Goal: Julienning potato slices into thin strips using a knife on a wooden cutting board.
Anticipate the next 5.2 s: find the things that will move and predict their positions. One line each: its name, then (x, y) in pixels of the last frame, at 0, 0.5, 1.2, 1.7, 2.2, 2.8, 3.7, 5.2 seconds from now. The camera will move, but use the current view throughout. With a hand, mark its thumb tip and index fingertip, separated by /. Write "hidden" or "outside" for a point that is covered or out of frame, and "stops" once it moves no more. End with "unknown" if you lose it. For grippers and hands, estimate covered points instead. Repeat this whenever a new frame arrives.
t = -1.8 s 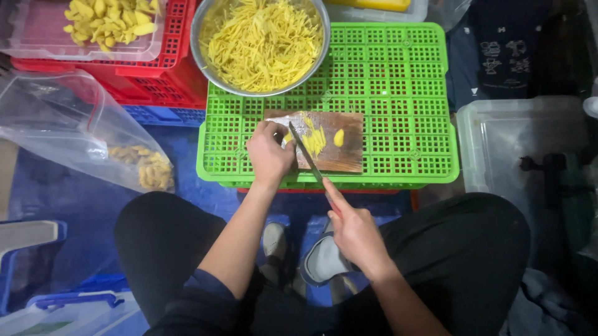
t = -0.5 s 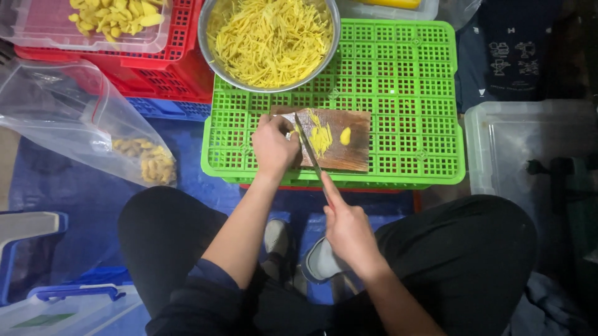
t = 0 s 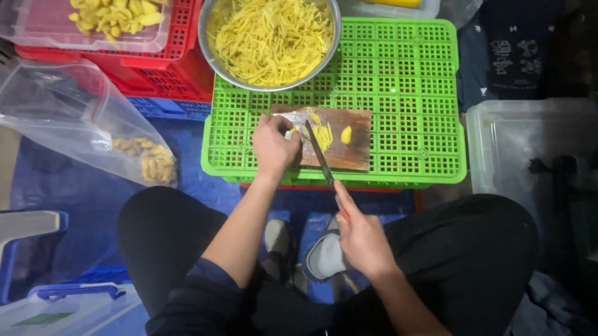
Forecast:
red-handled knife: (327, 175) (320, 172) (316, 168) (321, 168) (316, 169) (314, 165) (313, 172) (315, 177)
left hand: (295, 133)/(289, 128) (294, 135)/(291, 132) (295, 134)/(291, 132) (294, 134)/(290, 131) (294, 135)/(289, 132) (294, 135)/(289, 132) (279, 141)/(282, 139) (293, 142)/(293, 142)
right hand: (341, 219)/(336, 180) (333, 217)/(328, 179) (329, 212)/(324, 175) (335, 213)/(328, 174) (330, 213)/(325, 174) (326, 206)/(321, 168) (327, 216)/(324, 176) (326, 219)/(325, 182)

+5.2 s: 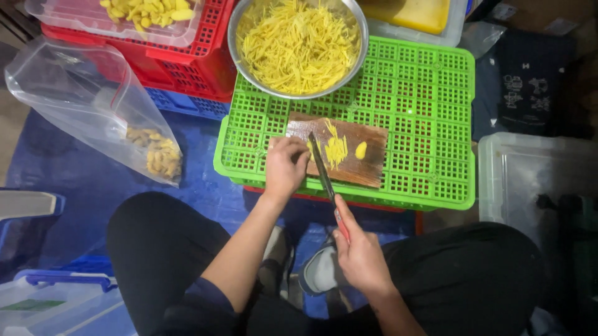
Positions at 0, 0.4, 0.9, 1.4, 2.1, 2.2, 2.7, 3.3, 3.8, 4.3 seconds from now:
red-handled knife: (329, 189) (328, 188) (328, 187) (323, 179) (324, 182) (323, 180) (324, 180) (323, 177) (327, 182) (326, 181)
right hand: (336, 233)/(338, 196) (338, 234)/(339, 197) (339, 233)/(339, 196) (333, 225)/(330, 184) (335, 227)/(333, 188) (334, 226)/(332, 186) (335, 227)/(331, 188) (333, 224)/(328, 183) stops

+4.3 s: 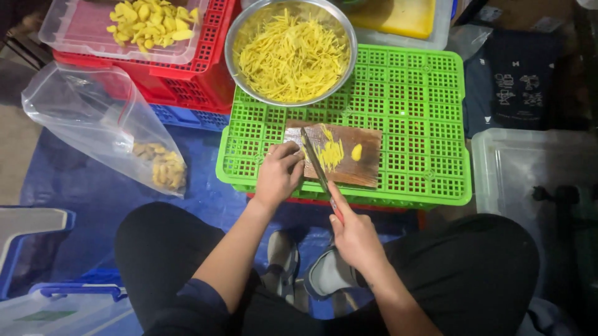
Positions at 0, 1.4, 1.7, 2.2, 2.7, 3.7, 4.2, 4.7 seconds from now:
red-handled knife: (323, 182) (333, 189) (335, 194) (344, 193) (343, 189) (355, 185) (361, 165) (317, 69)
bunch of julienned potato strips: (331, 154) (331, 154) (331, 154) (331, 154) (331, 154) (328, 166) (329, 140) (281, 49)
left hand: (303, 161)/(305, 155) (306, 160)/(305, 157) (315, 163)/(315, 154) (319, 165)/(315, 163) (295, 140)/(310, 131) (326, 171)/(338, 160) (297, 111)/(308, 106) (234, 28)/(235, 6)
right hand: (333, 220)/(327, 181) (345, 231)/(342, 191) (342, 234)/(343, 194) (351, 236)/(352, 197) (353, 237)/(351, 197) (367, 205)/(353, 187) (393, 195)/(373, 177) (343, 103)/(334, 74)

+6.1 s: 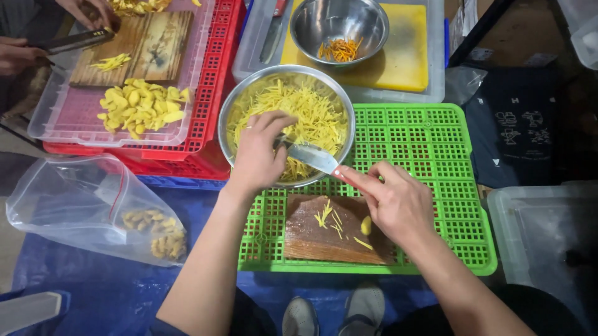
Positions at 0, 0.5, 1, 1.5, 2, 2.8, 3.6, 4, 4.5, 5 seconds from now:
red-handled knife: (327, 164) (335, 175) (348, 171) (342, 159) (340, 150) (345, 154) (361, 157) (371, 162) (378, 156) (385, 156)
left hand: (279, 148)/(297, 126) (295, 148)/(300, 144) (272, 136)/(275, 128) (273, 141)/(275, 137) (298, 173)/(305, 167) (292, 153)/(308, 142) (274, 169)/(295, 124) (264, 163)/(288, 121) (269, 153)/(275, 136) (305, 177)/(308, 172)
right hand: (359, 186)/(341, 171) (373, 194)/(351, 185) (384, 206)/(373, 179) (373, 195)/(368, 167) (371, 176)/(364, 151) (385, 182)/(364, 162) (401, 182)/(376, 170) (413, 185)/(385, 174) (424, 193)/(400, 169) (427, 193)/(410, 166)

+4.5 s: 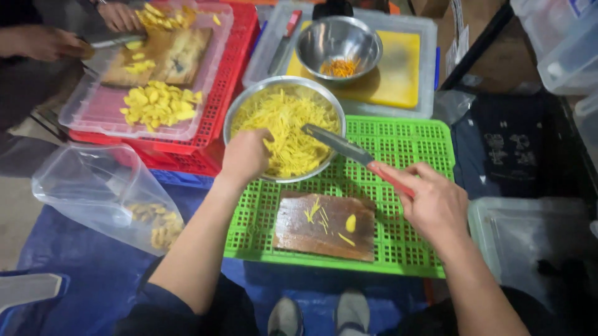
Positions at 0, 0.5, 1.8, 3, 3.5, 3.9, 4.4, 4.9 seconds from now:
red-handled knife: (360, 158) (365, 158) (360, 281) (331, 272) (355, 220) (331, 189) (339, 172) (358, 169)
small wooden cutting board: (325, 226) (325, 226) (325, 226) (327, 223) (316, 229) (312, 226) (317, 225) (329, 223)
few leftover potato strips: (316, 214) (316, 214) (320, 220) (317, 226) (332, 159) hidden hidden hidden
left hand: (267, 153)/(274, 140) (296, 176)/(299, 171) (304, 230)/(316, 200) (310, 220)/(317, 211) (284, 202)/(289, 192) (292, 189)/(293, 177) (298, 144)/(283, 121) (316, 223)/(309, 200)
right hand: (398, 193)/(378, 170) (400, 192)/(387, 168) (364, 329)/(375, 298) (334, 309)/(344, 279) (362, 267)/(373, 231) (348, 227)/(345, 195) (358, 210)/(358, 185) (374, 210)/(376, 184)

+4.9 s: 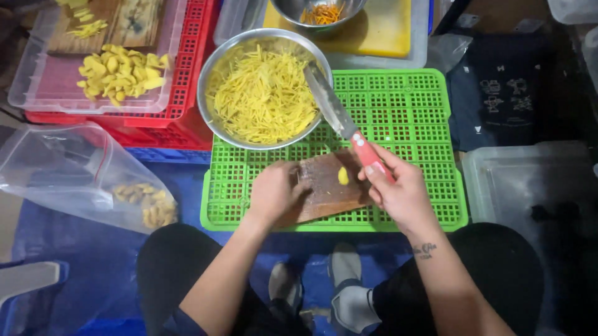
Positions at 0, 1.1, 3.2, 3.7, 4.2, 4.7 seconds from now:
red-handled knife: (349, 129) (377, 126) hidden hidden (383, 235) (341, 238)
clear zip bag of potato pieces: (92, 177) (92, 177) (127, 244) (108, 227) outside outside
peeled yellow potato piece: hidden hidden hidden (118, 220) (76, 182) (300, 193)
left hand: (309, 189)/(300, 167) (276, 143)/(277, 137) (159, 208)/(155, 205) (131, 212)/(132, 207) (70, 203)/(66, 184) (302, 206)/(295, 201)
right hand: (368, 171)/(368, 143) (392, 175)/(395, 142) unknown

